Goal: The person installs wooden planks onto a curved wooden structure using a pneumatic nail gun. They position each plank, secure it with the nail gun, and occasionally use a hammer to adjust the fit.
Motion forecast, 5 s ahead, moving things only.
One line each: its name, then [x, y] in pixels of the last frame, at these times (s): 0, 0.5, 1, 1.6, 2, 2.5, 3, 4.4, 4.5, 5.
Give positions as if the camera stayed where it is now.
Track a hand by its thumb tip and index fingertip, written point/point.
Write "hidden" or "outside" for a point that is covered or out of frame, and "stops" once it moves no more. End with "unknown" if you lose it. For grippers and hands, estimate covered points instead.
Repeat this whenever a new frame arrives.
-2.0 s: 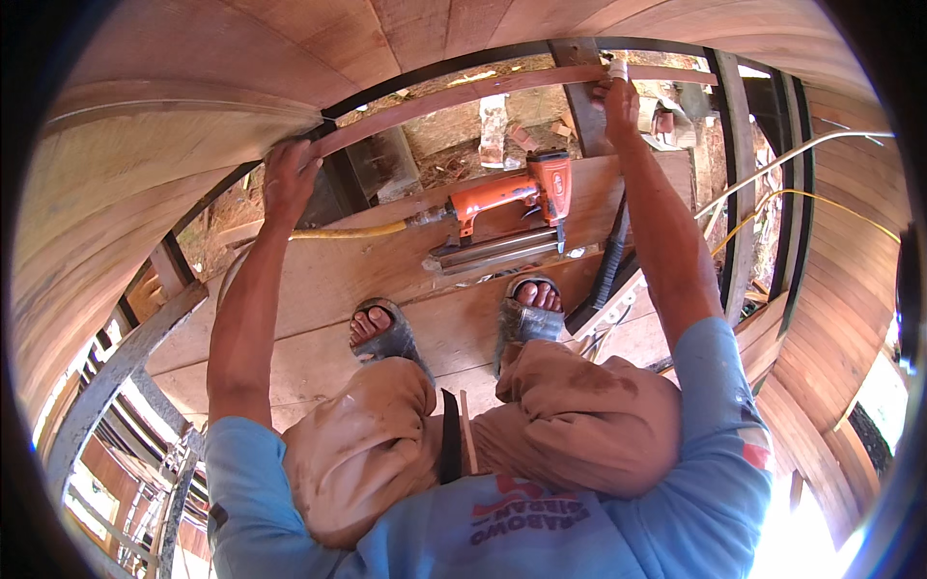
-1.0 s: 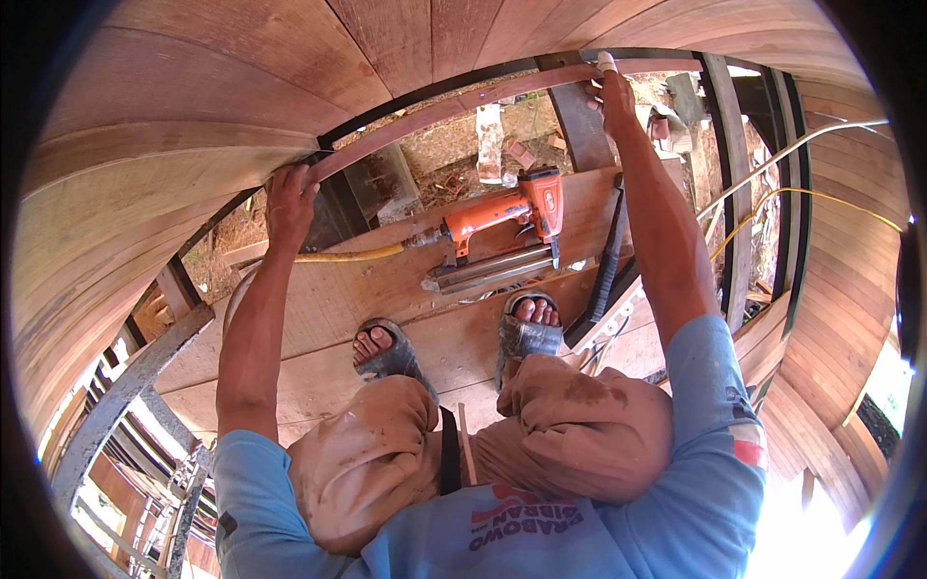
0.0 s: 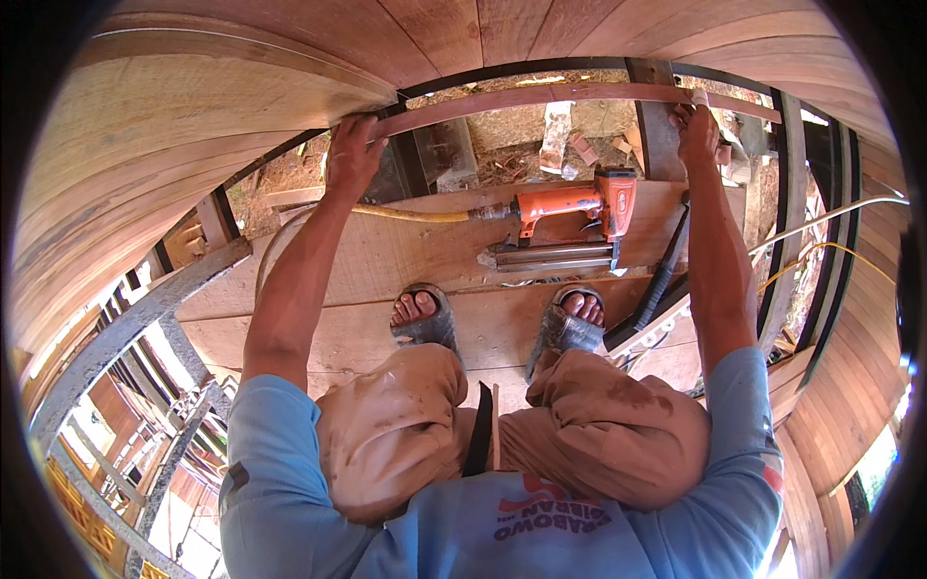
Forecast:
left hand: [384, 138]/[375, 115] [380, 139]/[370, 118] [383, 137]/[372, 116] [383, 136]/[374, 115] [385, 136]/[374, 114] [386, 135]/[374, 114] [378, 140]/[360, 115] [420, 98]/[409, 91] stops
right hand: [697, 94]/[686, 93] [695, 92]/[683, 90] [688, 90]/[683, 89] [682, 91]/[679, 87] [677, 91]/[678, 85] [678, 92]/[679, 85] [675, 90]/[679, 85] [663, 99]/[672, 92] stops

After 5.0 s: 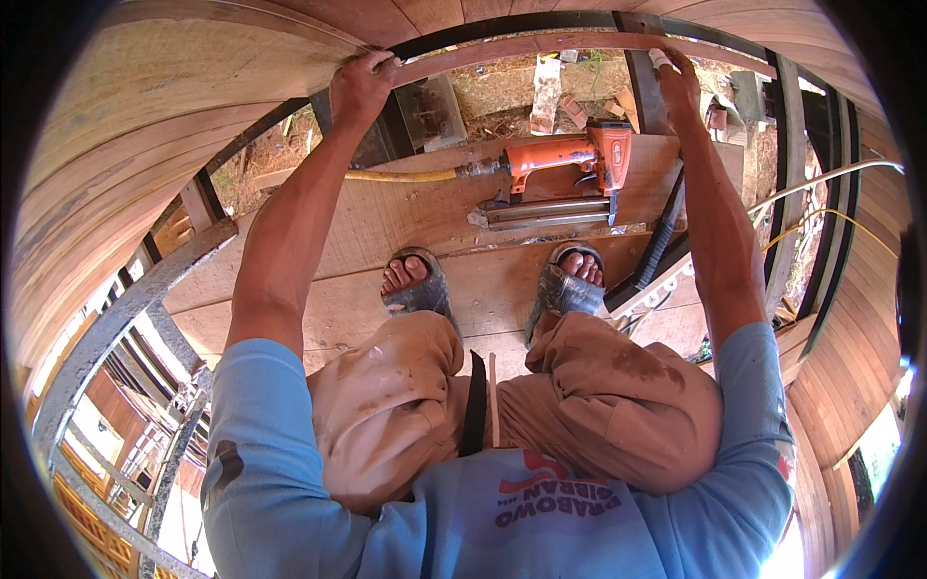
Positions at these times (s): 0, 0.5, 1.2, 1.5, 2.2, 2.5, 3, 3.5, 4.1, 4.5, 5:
left hand: [399, 60]/[388, 55] [399, 60]/[388, 55] [400, 59]/[388, 54] [398, 60]/[389, 54] [397, 60]/[388, 53] [399, 61]/[388, 54] [396, 60]/[388, 53] [396, 70]/[383, 58] [371, 100]/[360, 81] stops
right hand: [654, 53]/[660, 48] [656, 56]/[662, 48] [653, 52]/[663, 47] [654, 52]/[662, 47] [654, 51]/[661, 47] [654, 52]/[660, 47] [655, 52]/[660, 47] [657, 52]/[663, 47] [673, 49]/[671, 49] stops

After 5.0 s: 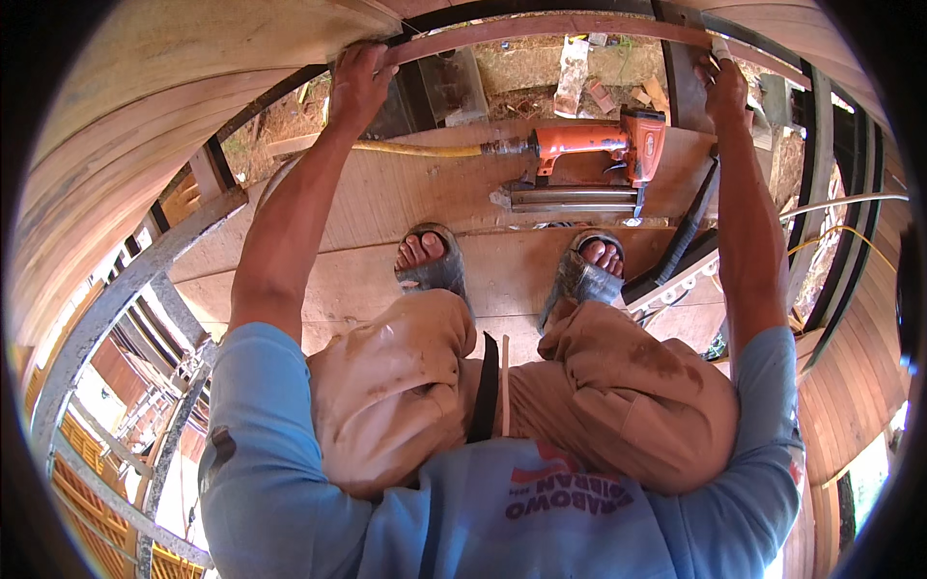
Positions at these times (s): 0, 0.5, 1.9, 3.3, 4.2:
long thin reddish wooden strip: [594, 22] [594, 22] [554, 21] [563, 21] [566, 23]

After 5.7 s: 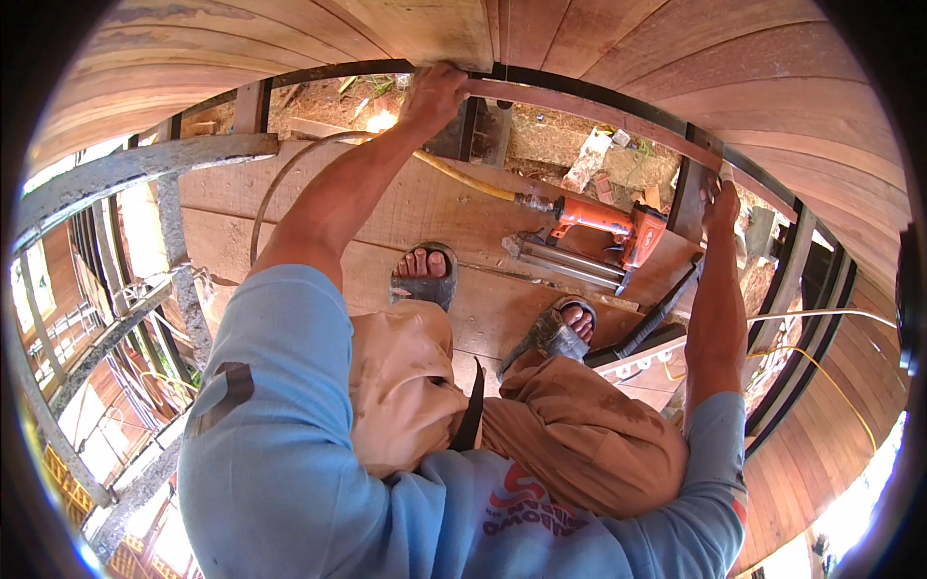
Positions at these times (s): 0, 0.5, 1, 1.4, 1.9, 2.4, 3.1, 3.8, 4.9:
long thin reddish wooden strip: [617, 119] [619, 119] [633, 125] [630, 123] [621, 119] [610, 119] [635, 131] [648, 137] [638, 131]
left hand: [464, 92]/[465, 75] [461, 93]/[462, 77] [461, 94]/[461, 79] [461, 94]/[463, 79] [458, 93]/[450, 72] [450, 96]/[447, 76] [478, 142]/[472, 134] [434, 113]/[435, 82] [436, 102]/[437, 78]
right hand: [726, 169]/[720, 169] [724, 169]/[717, 170] [704, 172]/[718, 160] [678, 175]/[696, 148] [675, 174]/[697, 147] [677, 179]/[697, 150] [675, 188]/[694, 157] stops

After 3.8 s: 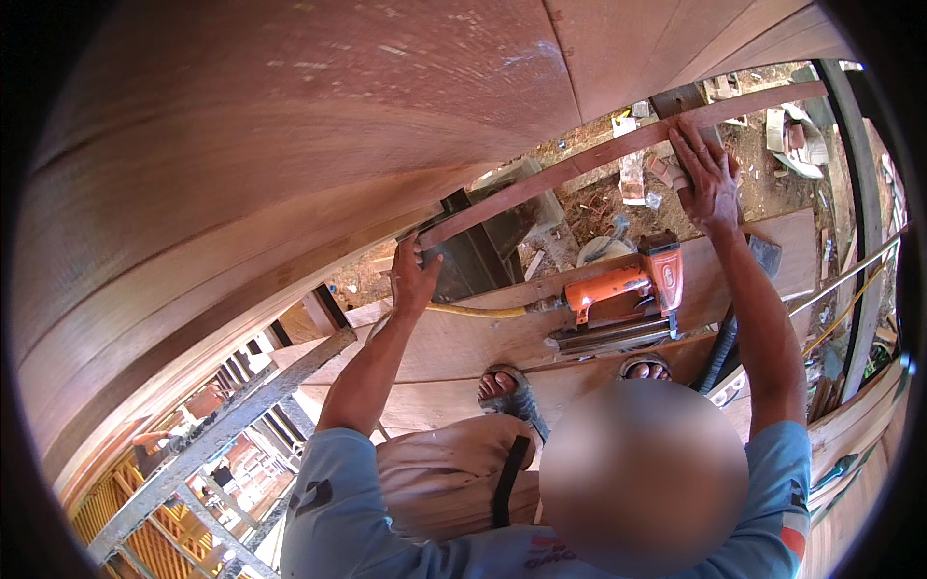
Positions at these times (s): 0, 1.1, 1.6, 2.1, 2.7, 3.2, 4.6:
long thin reddish wooden strip: [620, 146] [605, 151] [600, 144] [599, 140] [596, 142] stops
left hand: [439, 257]/[421, 232] [435, 246]/[421, 227] [501, 242]/[494, 233] [490, 198]/[474, 191] [485, 193]/[479, 191] [481, 195]/[478, 194] [482, 193]/[471, 191]

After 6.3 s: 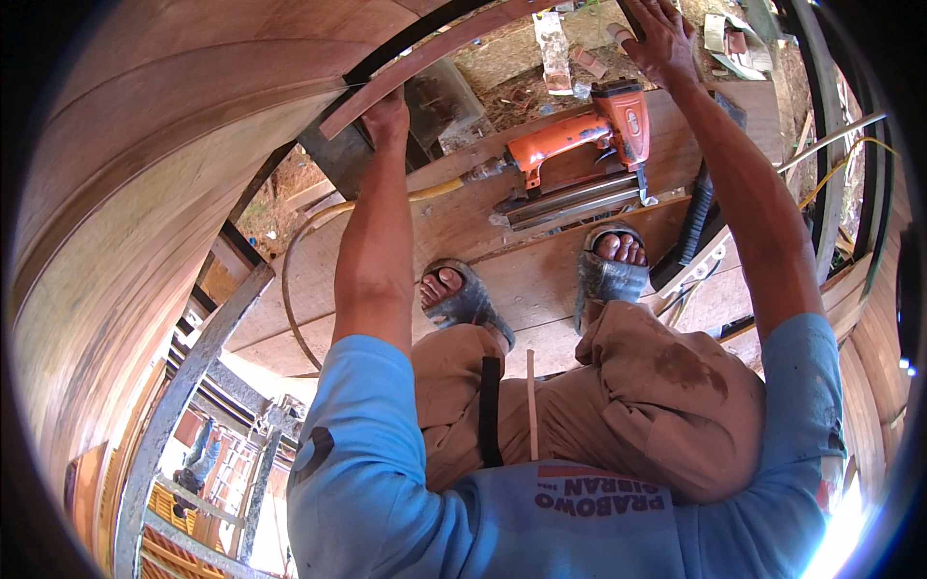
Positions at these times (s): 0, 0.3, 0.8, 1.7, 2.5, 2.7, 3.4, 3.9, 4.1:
long thin reddish wooden strip: [513, 10] [506, 12] [528, 3] [538, 0] outside [530, 0] outside stops
orange pneumatic nail gun with air hose: [579, 149] [579, 149] [579, 149] [579, 149] [608, 148] [624, 157] [750, 95] [709, 51] [707, 50]
left hand: [396, 80]/[386, 77] [408, 90]/[394, 86] [502, 76]/[485, 62] [548, 56]/[532, 29] [539, 52]/[523, 18] [535, 50]/[520, 12] [531, 50]/[512, 7] [536, 46]/[525, 28] [538, 48]/[525, 27]
right hand: [636, 40]/outside [638, 42]/outside [626, 29]/outside [615, 95]/[600, 83] [580, 131]/[588, 117] [612, 139]/[619, 131] [723, 125]/[734, 47] [710, 51]/[714, 2] [704, 60]/[716, 14]

